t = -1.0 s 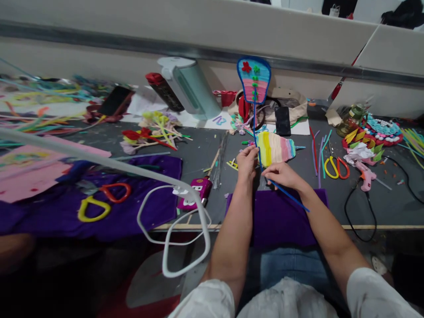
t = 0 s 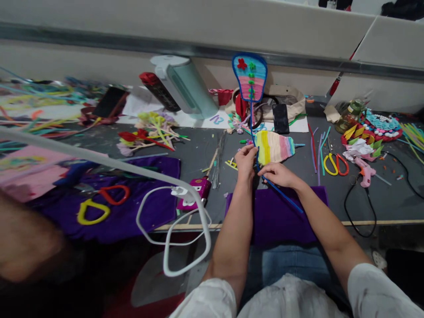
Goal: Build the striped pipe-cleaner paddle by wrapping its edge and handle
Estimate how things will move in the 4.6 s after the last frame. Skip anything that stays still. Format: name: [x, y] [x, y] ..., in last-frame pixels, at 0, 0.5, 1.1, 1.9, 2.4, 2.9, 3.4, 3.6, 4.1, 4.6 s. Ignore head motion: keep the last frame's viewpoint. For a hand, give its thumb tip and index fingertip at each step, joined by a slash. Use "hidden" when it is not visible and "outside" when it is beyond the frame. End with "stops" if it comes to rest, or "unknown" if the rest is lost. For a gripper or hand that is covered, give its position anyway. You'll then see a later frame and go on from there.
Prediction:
striped pipe-cleaner paddle: [274, 148] [274, 147] [271, 147] [276, 158] [281, 174] stops
dark blue pipe cleaner: [252, 126] [252, 125] [250, 125] [254, 130] [280, 132] [293, 141] [291, 145] stops
dark blue pipe cleaner: [276, 189] [279, 189] [266, 168] [223, 201] [229, 207] [235, 209] stops
lilac pipe cleaner: [319, 156] [319, 156] [319, 156] [319, 156] [319, 143] [318, 149] [302, 143] [306, 145] [312, 140] [314, 141]
left hand: [258, 148]/[256, 146] [258, 147]/[256, 146] [254, 147]/[252, 145] [257, 149]/[255, 150] [269, 159]/[267, 156] [271, 158]/[270, 156] stops
right hand: [265, 176]/[257, 177] [267, 177]/[260, 178] [276, 175]/[269, 169] [315, 148]/[313, 150] [314, 155]/[315, 156] [320, 145]/[319, 146] [289, 146]/[293, 145] stops

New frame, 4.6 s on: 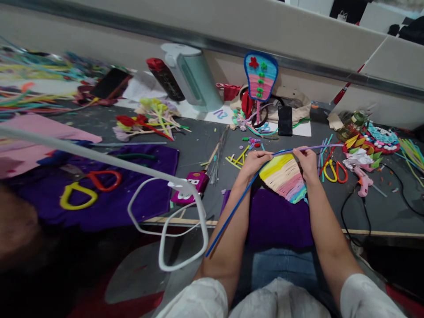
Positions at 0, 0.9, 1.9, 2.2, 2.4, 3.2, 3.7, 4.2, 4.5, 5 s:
striped pipe-cleaner paddle: [283, 178] [285, 178] [281, 171] [280, 170] [279, 169] [277, 165] stops
dark blue pipe cleaner: [296, 149] [300, 147] [297, 147] [296, 147] [295, 146] [291, 147] [284, 152] stops
lilac pipe cleaner: [321, 147] [321, 144] [320, 151] [320, 152] [319, 152] [313, 158] [302, 168] [299, 170] hidden hidden
left hand: [275, 158]/[275, 156] [278, 159]/[278, 157] [269, 152]/[269, 149] [267, 151]/[267, 149] [267, 151]/[267, 149] [265, 149]/[264, 148] stops
right hand: [294, 150]/[296, 152] [293, 148]/[295, 148] [300, 148]/[301, 146] [300, 148]/[302, 146] [302, 147]/[304, 146] [295, 150]/[293, 149] [291, 159]/[286, 153] [288, 160]/[285, 155] [290, 156]/[287, 152] [290, 156]/[289, 150]

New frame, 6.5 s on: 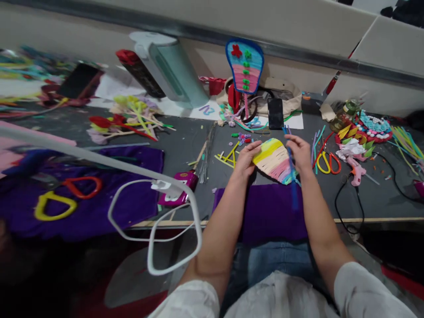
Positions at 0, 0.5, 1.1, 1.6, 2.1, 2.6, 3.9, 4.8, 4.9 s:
striped pipe-cleaner paddle: [274, 160] [272, 165] [275, 163] [278, 171] [278, 165] [265, 150] [267, 126] [260, 138] [261, 138]
dark blue pipe cleaner: [285, 133] [285, 133] [285, 133] [285, 133] [285, 133] [285, 133] [285, 133] [293, 146] [292, 146]
left hand: [262, 149]/[261, 143] [260, 149]/[260, 144] [269, 150]/[269, 140] [273, 150]/[273, 145] [273, 149]/[275, 146] [260, 141]/[260, 136] [268, 150]/[267, 147] [264, 151]/[262, 144] [266, 154]/[263, 144]
right hand: [288, 143]/[284, 138] [296, 143]/[293, 143] [285, 143]/[284, 134] [284, 145]/[282, 146] [286, 140]/[286, 145] [278, 148]/[280, 153] [275, 147]/[277, 149] [296, 153]/[296, 155] [297, 152]/[296, 155]

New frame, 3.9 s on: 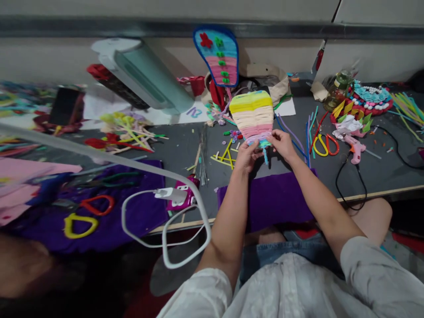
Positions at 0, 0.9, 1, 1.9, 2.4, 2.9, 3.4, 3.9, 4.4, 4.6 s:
striped pipe-cleaner paddle: [253, 117] [249, 131] [249, 131] [258, 133] [250, 131] [250, 131] [263, 151] [263, 156] stops
dark blue pipe cleaner: [291, 139] [285, 133] [285, 133] [301, 127] [282, 143] [286, 144] [302, 125] [283, 120] [281, 120] [279, 121]
left hand: [260, 141]/[259, 138] [256, 143]/[252, 136] [258, 145]/[253, 136] [252, 135]/[257, 129] [255, 135]/[250, 124] [255, 135]/[251, 126] [250, 139]/[250, 129] [248, 132]/[251, 134] [245, 130]/[249, 135] [243, 128]/[248, 135]
right hand: [266, 137]/[269, 139] [290, 139]/[291, 141] [291, 139]/[291, 141] [286, 123]/[285, 127] [270, 134]/[270, 132] [271, 133]/[270, 133] [292, 121]/[293, 119] [301, 114]/[299, 118] [298, 113]/[297, 118] [297, 112]/[296, 117]

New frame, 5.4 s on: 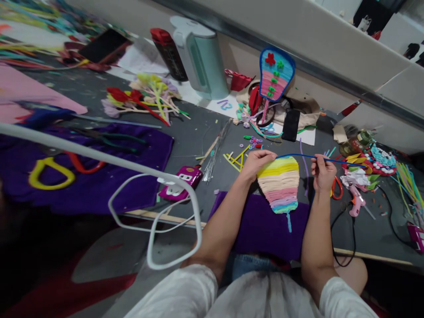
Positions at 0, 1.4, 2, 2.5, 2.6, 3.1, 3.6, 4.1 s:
striped pipe-cleaner paddle: [280, 184] [279, 182] [274, 177] [273, 176] [273, 177] [273, 177] [273, 176] [272, 172]
dark blue pipe cleaner: [310, 156] [312, 157] [301, 166] [296, 169] [295, 165] [292, 166] stops
left hand: [277, 157]/[276, 157] [276, 158]/[274, 157] [266, 153]/[264, 152] [266, 154]/[264, 152] [267, 154]/[265, 152] [266, 153]/[264, 152] [266, 153]/[264, 152] [262, 151]/[259, 150]
right hand: [319, 156]/[316, 156] [318, 159]/[316, 157] [300, 168]/[298, 164] [297, 169]/[295, 166] [296, 168]/[296, 165] [293, 169]/[293, 167] [292, 168]/[292, 166] [292, 170]/[291, 161]

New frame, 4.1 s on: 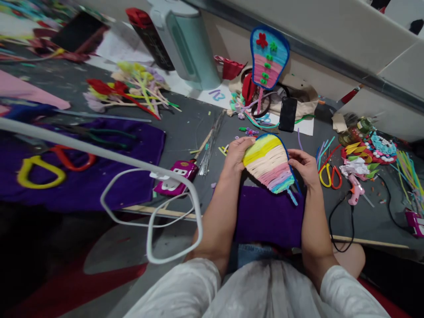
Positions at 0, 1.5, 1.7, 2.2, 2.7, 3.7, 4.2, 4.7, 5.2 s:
striped pipe-cleaner paddle: [268, 163] [266, 158] [266, 158] [267, 161] [268, 163] [272, 173] [276, 180] stops
dark blue pipe cleaner: [288, 155] [283, 151] [283, 151] [285, 155] [285, 156] [292, 159] [305, 163] [315, 162] [314, 167]
left hand: [257, 142]/[254, 141] [248, 137]/[246, 136] [249, 137]/[246, 136] [254, 140]/[251, 139] [255, 142]/[252, 140] [265, 149]/[264, 147] [272, 155]/[271, 153] [276, 158]/[274, 156] [272, 156]/[271, 154]
right hand: [289, 161]/[288, 152] [294, 167]/[288, 156] [293, 167]/[288, 156] [291, 167]/[289, 164] [289, 170]/[290, 166] [292, 170]/[294, 172] [303, 157]/[299, 151] [298, 158]/[294, 152] [295, 157]/[293, 154]

